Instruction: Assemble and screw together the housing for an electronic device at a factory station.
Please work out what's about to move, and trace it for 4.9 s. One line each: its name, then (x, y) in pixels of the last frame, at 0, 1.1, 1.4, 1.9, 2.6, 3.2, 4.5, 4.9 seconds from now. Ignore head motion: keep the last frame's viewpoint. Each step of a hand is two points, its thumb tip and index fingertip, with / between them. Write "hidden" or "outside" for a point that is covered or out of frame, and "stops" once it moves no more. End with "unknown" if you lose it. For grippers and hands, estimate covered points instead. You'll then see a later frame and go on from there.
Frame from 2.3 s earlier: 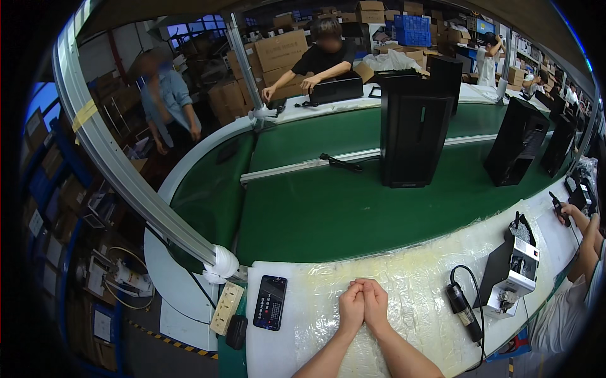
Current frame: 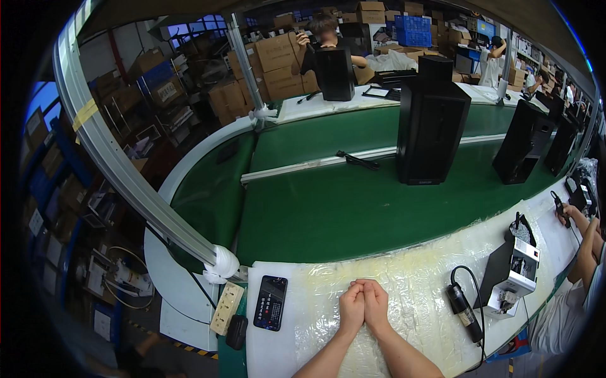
left hand: (362, 291)/(368, 291) (362, 291)/(368, 291) (362, 291)/(368, 291) (362, 290)/(368, 291) (358, 290)/(364, 291) (336, 350)/(342, 349) outside outside

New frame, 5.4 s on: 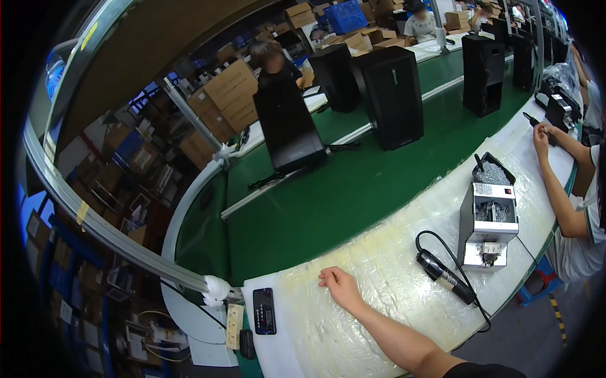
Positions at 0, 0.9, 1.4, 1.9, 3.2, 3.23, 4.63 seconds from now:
black speaker housing with power cord: (289, 128) (289, 128) (289, 128) (289, 128) (289, 295) (288, 308) outside
black electric screwdriver: (446, 277) (446, 277) (446, 277) (446, 277) (446, 277) (446, 277) (512, 255)
left hand: outside (320, 360)/(321, 359) (264, 141)/(260, 115) (280, 158)/(266, 131) (161, 295)/(179, 309) (162, 305)/(177, 325) (357, 343)/(341, 313)
right hand: (327, 273)/(323, 274) (326, 273)/(321, 274) (328, 271)/(323, 272) (326, 272)/(322, 273) (361, 239)/(349, 236) (356, 241)/(342, 238) (500, 268)/(514, 249)

